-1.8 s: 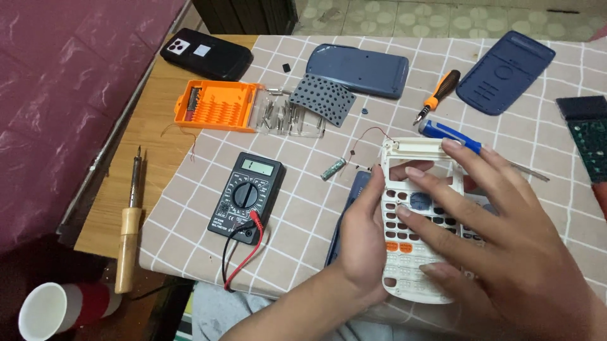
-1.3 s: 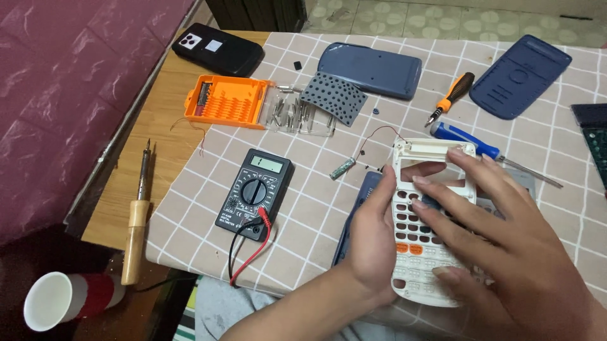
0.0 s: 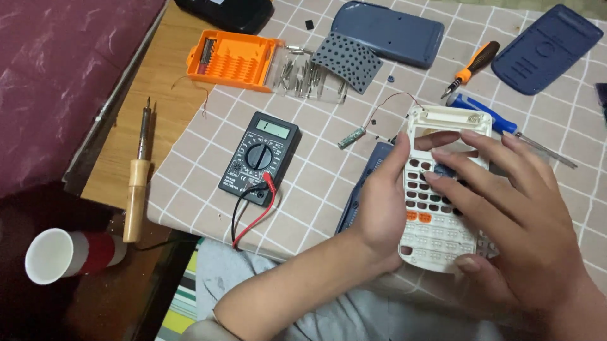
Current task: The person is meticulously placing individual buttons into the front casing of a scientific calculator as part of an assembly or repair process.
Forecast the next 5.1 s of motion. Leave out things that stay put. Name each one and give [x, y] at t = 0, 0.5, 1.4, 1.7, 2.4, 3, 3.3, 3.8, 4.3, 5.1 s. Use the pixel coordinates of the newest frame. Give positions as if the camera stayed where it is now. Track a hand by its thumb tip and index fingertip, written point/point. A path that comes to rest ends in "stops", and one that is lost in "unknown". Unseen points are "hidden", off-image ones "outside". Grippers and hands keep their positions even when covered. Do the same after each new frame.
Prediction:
white calculator front casing: [444, 188] [444, 188] [443, 192] [443, 191] [444, 191] [293, 133] [284, 133] [335, 151] [360, 163] [381, 173]
small black calculator button: hidden hidden hidden hidden hidden hidden hidden hidden [426, 141] [441, 167]
left hand: [400, 136]/[454, 135] [398, 139]/[446, 138] [397, 139]/[453, 140] [399, 138]/[455, 137] [398, 137]/[458, 138] [234, 95]/[285, 50] [227, 97]/[274, 52] [283, 110]/[337, 83] [307, 117]/[364, 92] [333, 128]/[387, 108]
right hand: [448, 253]/[429, 179] [455, 252]/[426, 178] [427, 337]/[416, 228] [455, 275]/[460, 168] [429, 293]/[424, 190] [428, 221]/[422, 207] [408, 203]/[396, 185] [398, 186]/[391, 176] [440, 152]/[439, 135] [442, 182]/[460, 166]

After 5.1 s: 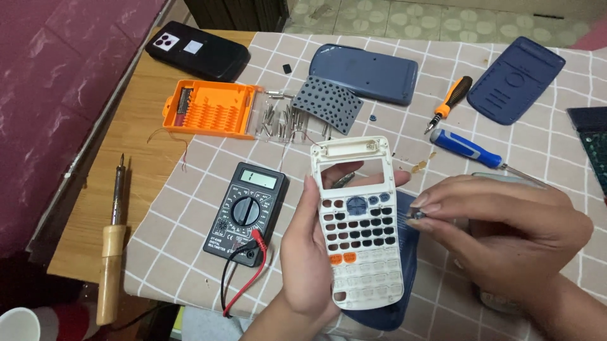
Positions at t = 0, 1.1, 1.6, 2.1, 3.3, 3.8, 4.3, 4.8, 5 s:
white calculator front casing: [358, 224] [365, 227] [367, 228] [384, 242] [382, 238] [377, 234] [372, 228] [261, 182] [269, 185]
small black calculator button: [416, 214] [394, 225] [380, 235] hidden hidden [373, 235] hidden hidden hidden
left hand: [308, 181]/[359, 159] [316, 177]/[375, 155] [314, 188]/[398, 174] [327, 198]/[382, 183] [326, 195]/[382, 172] [320, 193]/[377, 172] [311, 188]/[365, 169] [198, 169]/[255, 128] [211, 168]/[236, 114]
right hand: [419, 229]/[433, 214] [402, 243]/[404, 227] [389, 256]/[392, 247] [391, 283]/[379, 258] [386, 254]/[379, 240] [379, 266]/[372, 243] [385, 310]/[370, 252] [400, 287]/[388, 260] [393, 282]/[379, 263]

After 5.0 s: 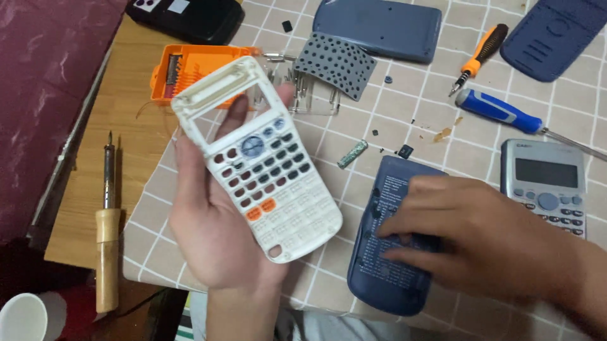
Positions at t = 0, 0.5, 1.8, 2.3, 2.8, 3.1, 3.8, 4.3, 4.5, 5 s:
white calculator front casing: [260, 161] [315, 173] [377, 199] [378, 199] [380, 201] [385, 205] [396, 208] [394, 211] [395, 213] [388, 209]
small round blue calculator button: hidden [390, 213] [476, 210] [473, 207] [455, 197] [439, 195] [402, 191] [367, 186] hidden hidden
left hand: [189, 143]/[215, 76] [241, 141]/[302, 96] [309, 158]/[375, 119] [312, 156]/[375, 118] [315, 158]/[379, 124] [322, 156]/[386, 128] [329, 157]/[397, 134] [332, 159]/[399, 139] [332, 162]/[396, 138] [322, 161]/[395, 131]
right hand: [403, 258]/[387, 239] [411, 228]/[406, 219] [477, 229]/[486, 201] [480, 218]/[484, 201] [461, 214]/[475, 190] [466, 193]/[479, 179] [439, 202]/[420, 175] [395, 210]/[371, 191] [394, 209]/[371, 200] [379, 266]/[380, 217]

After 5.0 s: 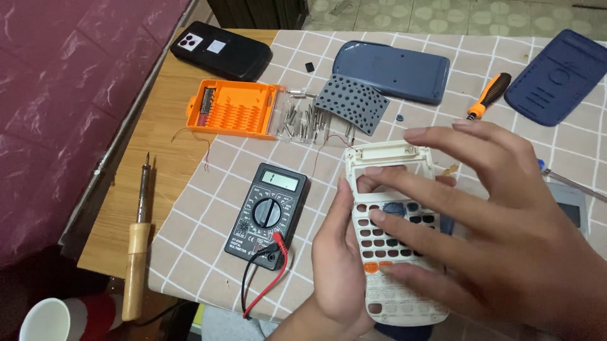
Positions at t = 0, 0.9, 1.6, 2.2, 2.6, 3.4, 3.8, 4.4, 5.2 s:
white calculator front casing: [397, 231] [398, 235] [394, 227] [392, 225] [396, 228] [279, 185] [292, 188] [296, 194] [295, 189]
small round blue calculator button: hidden hidden hidden hidden hidden [257, 176] [270, 179] stops
left hand: [340, 184]/[405, 162] [340, 184]/[406, 167] [332, 181]/[394, 166] [334, 183]/[389, 166] [340, 184]/[395, 172] [221, 169]/[277, 125] [237, 166]/[266, 116] [239, 172]/[291, 129] [241, 169]/[286, 125]
right hand: [389, 281]/[390, 237] [405, 291]/[393, 232] [411, 299]/[375, 206] [405, 306]/[374, 216] [410, 304]/[382, 223] [427, 229]/[426, 208] [390, 239]/[379, 215] [406, 255]/[400, 236] [431, 307]/[428, 292]

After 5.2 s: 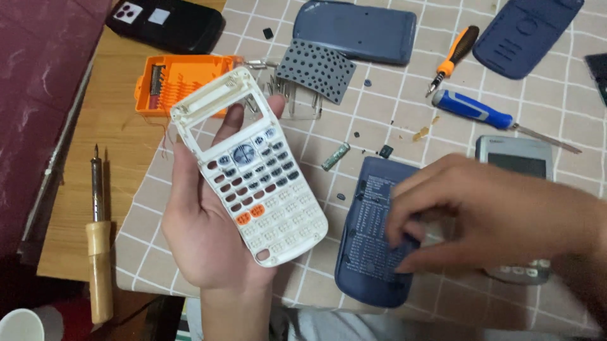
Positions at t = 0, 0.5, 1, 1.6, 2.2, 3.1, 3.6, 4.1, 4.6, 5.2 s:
white calculator front casing: [251, 168] [252, 163] [279, 170] [351, 193] [355, 195] [362, 193] [370, 194] [377, 193] [378, 190] [335, 178]
small round blue calculator button: [225, 161] [227, 155] [253, 160] [326, 176] [330, 177] [336, 175] hidden hidden hidden [310, 166]
small round blue calculator button: hidden hidden [389, 187] [453, 130] [454, 177] [377, 160] hidden hidden hidden [298, 169]
left hand: [182, 152]/[229, 94] [183, 144]/[232, 85] [210, 145]/[256, 81] [288, 154]/[349, 125] [289, 154]/[353, 124] [294, 151]/[356, 126] [306, 153]/[362, 129] [314, 146]/[401, 137] [316, 144]/[385, 131] [274, 142]/[330, 102]
right hand: [408, 272]/[405, 258] [375, 262]/[368, 262] [402, 199]/[388, 179] [463, 119]/[444, 131] [460, 187]/[447, 142] [398, 181]/[391, 161] [371, 197]/[355, 181] [373, 188]/[358, 180] [369, 226]/[351, 182] [499, 96]/[468, 110]

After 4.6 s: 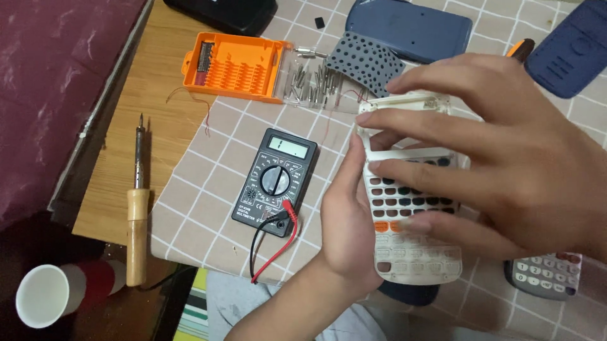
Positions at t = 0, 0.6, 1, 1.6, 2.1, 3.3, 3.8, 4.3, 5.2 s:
white calculator front casing: [413, 189] [374, 172] [251, 146] [313, 147] [396, 181] [412, 189] [411, 187] [411, 190] [417, 199]
small round blue calculator button: hidden [350, 157] [229, 142] [289, 140] [372, 166] [389, 173] [388, 170] [389, 170] [398, 177]
small round blue calculator button: hidden [336, 158] [218, 146] [276, 143] [357, 167] [376, 173] [374, 170] [376, 169] [384, 175]
small black calculator button: hidden hidden hidden hidden [476, 174] [479, 222] [461, 221] [445, 221] [415, 225]
left hand: [353, 136]/[429, 130] [317, 128]/[379, 94] [187, 132]/[231, 70] [253, 125]/[289, 68] [333, 137]/[401, 107] [354, 143]/[421, 116] [352, 138]/[421, 116] [359, 134]/[429, 121] [360, 143]/[431, 135]
right hand: [406, 223]/[390, 178] [555, 107]/[517, 118] [458, 196]/[461, 178] [431, 200]/[430, 187] [480, 194]/[489, 180] [462, 249]/[485, 223] [475, 229]/[485, 204] [451, 253]/[457, 224] [426, 249]/[431, 241]

